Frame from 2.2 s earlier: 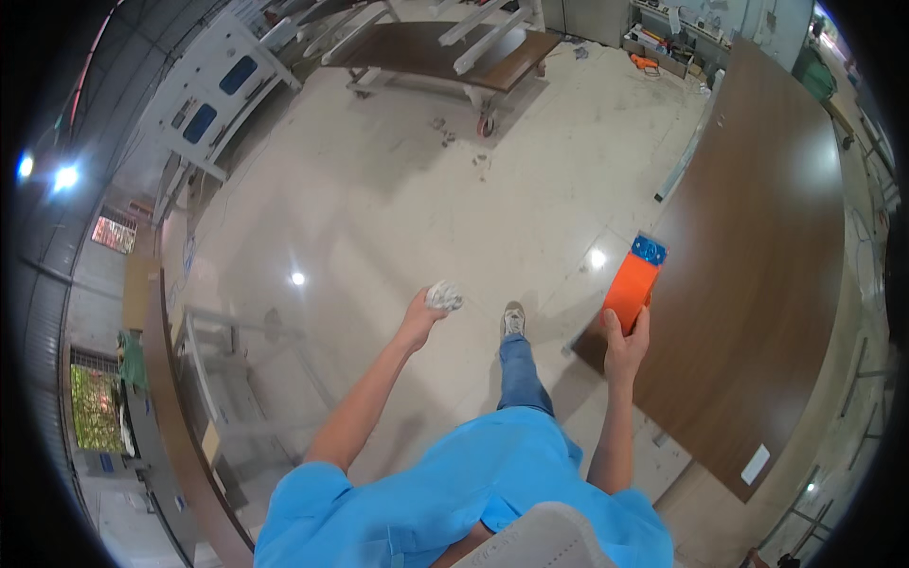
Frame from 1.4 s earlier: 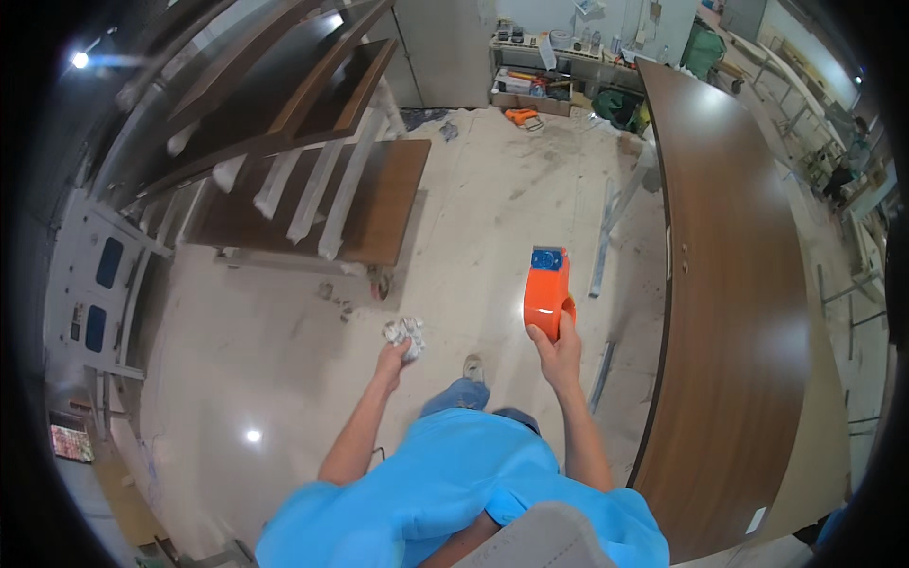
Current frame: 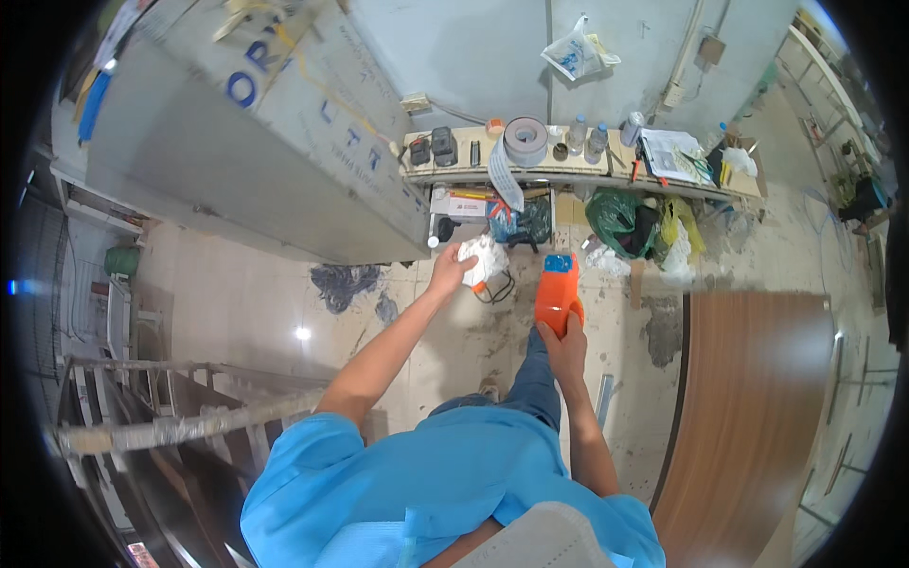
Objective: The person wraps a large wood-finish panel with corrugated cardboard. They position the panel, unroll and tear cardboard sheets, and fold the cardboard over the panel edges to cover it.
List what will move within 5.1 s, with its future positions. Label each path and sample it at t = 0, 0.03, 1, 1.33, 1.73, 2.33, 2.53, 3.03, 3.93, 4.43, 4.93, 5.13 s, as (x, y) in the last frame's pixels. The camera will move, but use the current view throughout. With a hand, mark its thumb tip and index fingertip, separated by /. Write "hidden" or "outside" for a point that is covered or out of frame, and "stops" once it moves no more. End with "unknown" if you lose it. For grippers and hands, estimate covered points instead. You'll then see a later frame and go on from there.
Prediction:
orange tape dispenser: (557, 294) (557, 273) (531, 118) stops
corrugated cardboard sheet: (776, 523) (776, 523) (776, 523) (776, 523) (776, 523) (776, 523) (776, 523) (776, 523) (776, 523) (757, 425) (763, 411) (765, 414)
left hand: (475, 266)/(471, 257) (481, 245)/(477, 238) (481, 233)/(482, 235) (534, 251)/(530, 256) (668, 207)/(664, 207) (747, 198)/(742, 197) (801, 238)/(797, 240) (824, 283)/(820, 280) (807, 375)/(808, 367) (792, 374)/(794, 377) (799, 378)/(799, 371) (799, 377)/(800, 370)
right hand: (539, 332)/(557, 319) (542, 306)/(559, 293) (522, 149)/(524, 137) (696, 290)/(704, 291) (714, 361)/(724, 378) (702, 376)/(699, 396) (711, 377)/(695, 393) (798, 380)/(789, 399) (787, 363)/(796, 354) (795, 368)/(802, 372) (795, 355)/(800, 362) (794, 351)/(803, 342)

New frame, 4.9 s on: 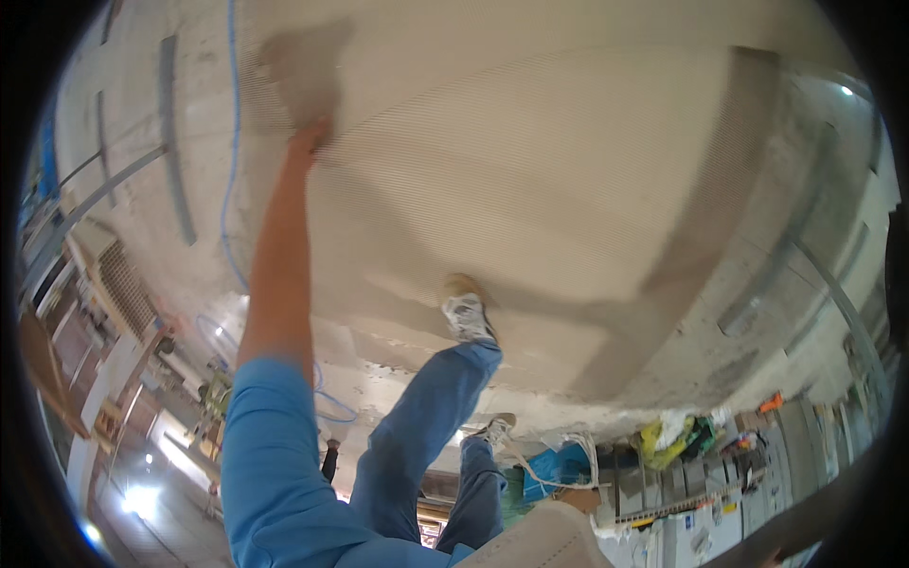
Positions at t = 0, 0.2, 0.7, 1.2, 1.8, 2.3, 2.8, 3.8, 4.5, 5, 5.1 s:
large wood-finish panel: (810, 525) (810, 525) (810, 525) (810, 525) (810, 525) (810, 525) hidden hidden (839, 480) hidden hidden
corrugated cardboard sheet: (483, 35) (469, 23) (485, 6) hidden hidden outside outside outside outside outside outside
left hand: (326, 117)/(315, 128) (330, 120)/(313, 130) (347, 214)/(354, 208) (535, 524)/(531, 503) outside outside outside outside (683, 544)/(688, 531) (682, 529)/(689, 518) (673, 533)/(682, 521)
right hand: (783, 542)/(791, 550) (782, 543)/(781, 557) (775, 529)/(776, 545) outside/(654, 544) outside (718, 551)/(712, 543) (748, 506)/(748, 489) (760, 535)/(757, 529) (757, 522)/(753, 516) (751, 513)/(746, 505) (750, 513)/(747, 502)

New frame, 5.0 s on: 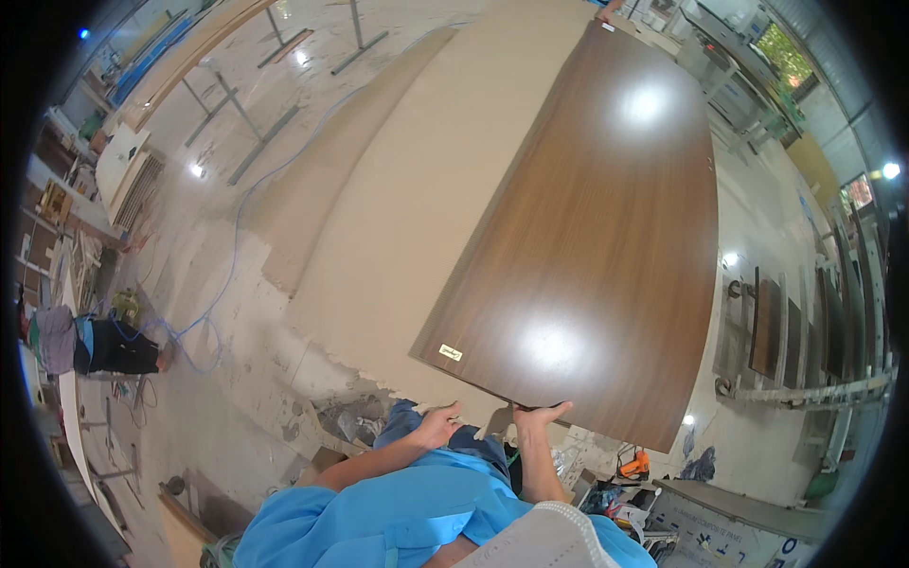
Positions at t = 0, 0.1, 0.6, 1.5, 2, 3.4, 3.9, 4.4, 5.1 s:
large wood-finish panel: (604, 227) (602, 223) (591, 234) (607, 225) (604, 233) (581, 244) (589, 231) (586, 247) (585, 245)
corrugated cardboard sheet: (412, 220) (406, 211) (393, 249) (402, 214) (422, 253) (472, 188) (499, 154) (489, 182) (419, 263)
left hand: (454, 400)/(465, 399) (439, 392)/(452, 390) (357, 349)/(368, 347) (385, 368)/(395, 365) (445, 403)/(455, 409) (396, 299)/(388, 303) (464, 132)/(452, 135) (445, 205)/(441, 206) (350, 316)/(360, 313)
right hand: (574, 403)/(547, 381) (574, 406)/(549, 384) (585, 405)/(566, 389) (594, 406)/(568, 384) (595, 404)/(568, 383) (600, 401)/(576, 382) (609, 425)/(595, 420) (612, 428)/(599, 425) (604, 408)/(583, 395)

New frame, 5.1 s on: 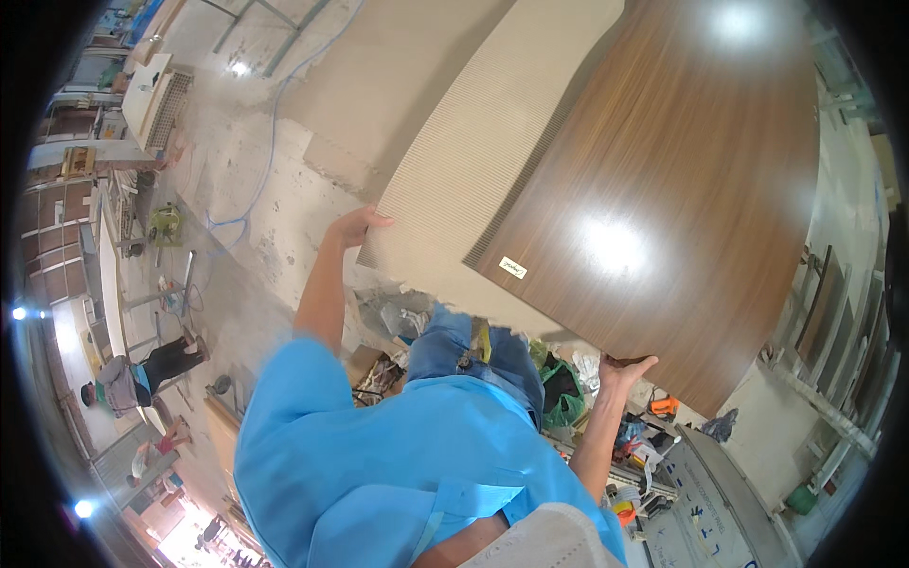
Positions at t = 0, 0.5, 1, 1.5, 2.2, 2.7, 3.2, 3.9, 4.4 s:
large wood-finish panel: (682, 170) (701, 162) (702, 179) (702, 179) (692, 192) (709, 156) (703, 165) (704, 168) (705, 158)
corrugated cardboard sheet: (476, 156) (498, 121) (476, 152) (476, 144) (481, 176) (507, 153) (495, 157) (478, 169) (494, 125)
left hand: (390, 218)/(403, 211) (413, 256)/(421, 234) (371, 260)/(382, 235) (432, 298)/(448, 296) (502, 318)/(510, 315) (509, 319)/(514, 312) (511, 324)/(513, 322) (510, 325)/(513, 316) (509, 320)/(510, 309)
right hand: (657, 360)/(640, 336) (659, 347)/(641, 320) (584, 355)/(545, 360) (570, 362)/(560, 355) (646, 359)/(609, 360) (655, 335)/(631, 327) (665, 325)/(643, 312) (664, 316)/(647, 300) (640, 310)/(617, 313)

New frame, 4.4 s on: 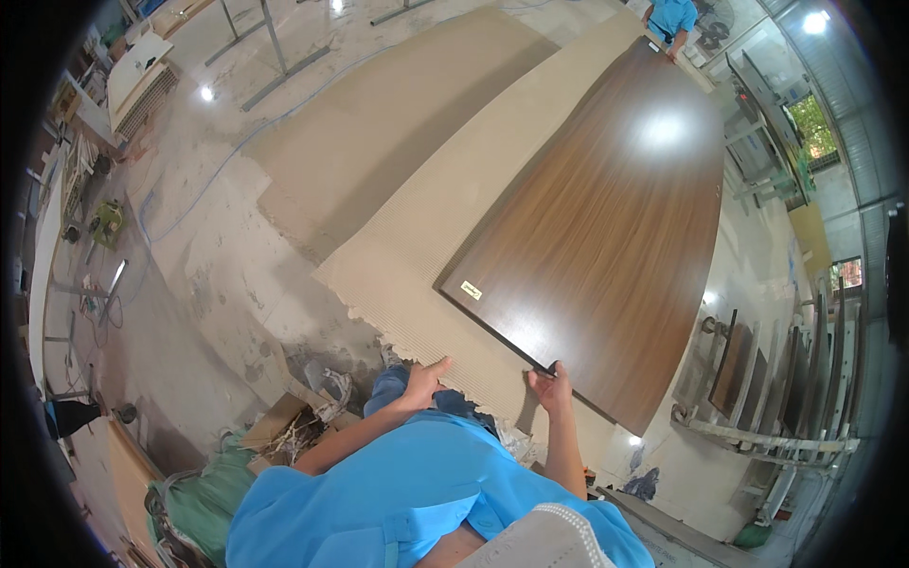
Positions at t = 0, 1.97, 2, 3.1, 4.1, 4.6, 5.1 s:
large wood-finish panel: (614, 234) (612, 256) (611, 254) (617, 240) (630, 254) stops
corrugated cardboard sheet: (454, 199) (432, 239) (430, 238) (440, 220) (455, 199) (492, 200) (520, 236)
left hand: (449, 360)/(448, 353) (450, 363)/(450, 360) (449, 361)/(450, 358) (453, 359)/(455, 357) (361, 228)/(388, 243) (436, 251)/(426, 246) (501, 324)/(496, 323)
right hand: (559, 357)/(539, 363) (584, 367)/(572, 357) (583, 365)/(572, 355) (577, 367)/(558, 376) (407, 333)/(410, 334) (403, 357)/(409, 353) (493, 356)/(482, 362)

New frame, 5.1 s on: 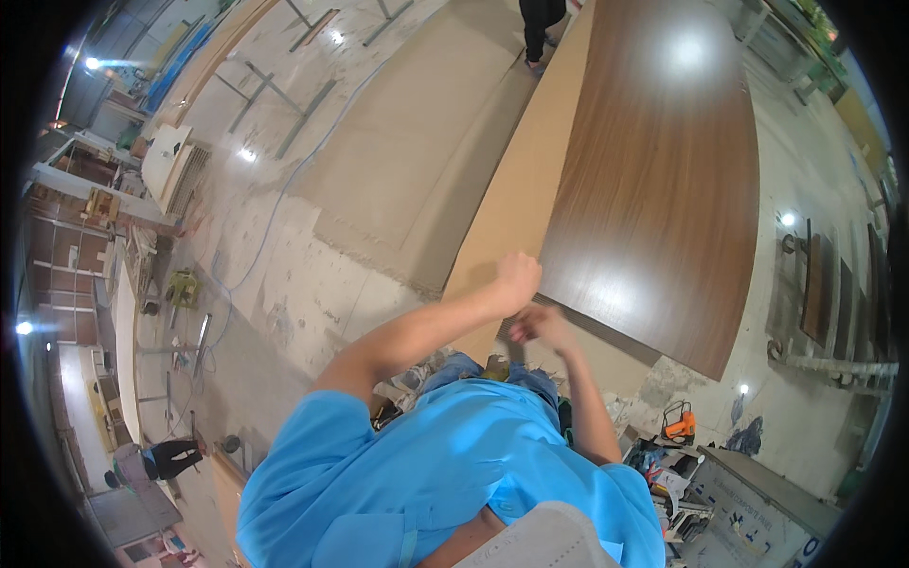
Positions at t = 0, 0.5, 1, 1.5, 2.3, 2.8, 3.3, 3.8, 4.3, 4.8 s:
corrugated cardboard sheet: (523, 185) (548, 145) (556, 146) (560, 153) (563, 153) (565, 141) (553, 159) (556, 187) (578, 148) hidden
left hand: (528, 277)/(525, 278) (543, 306)/(536, 298) (512, 196)/(489, 169) (532, 236)/(534, 204) (519, 301)/(530, 285) (508, 305)/(519, 290) (467, 341)/(485, 339) (495, 299)/(490, 299) (514, 308)/(512, 316) (432, 261)/(433, 268)
right hand: (525, 311)/(517, 320) (555, 208)/(553, 209) (557, 219)/(553, 226) (553, 216)/(578, 216) (541, 111)/(562, 98) (551, 84)/(567, 72) (507, 197)/(534, 180) (506, 232)/(535, 214) (523, 217)/(552, 194) (524, 219)/(555, 196)

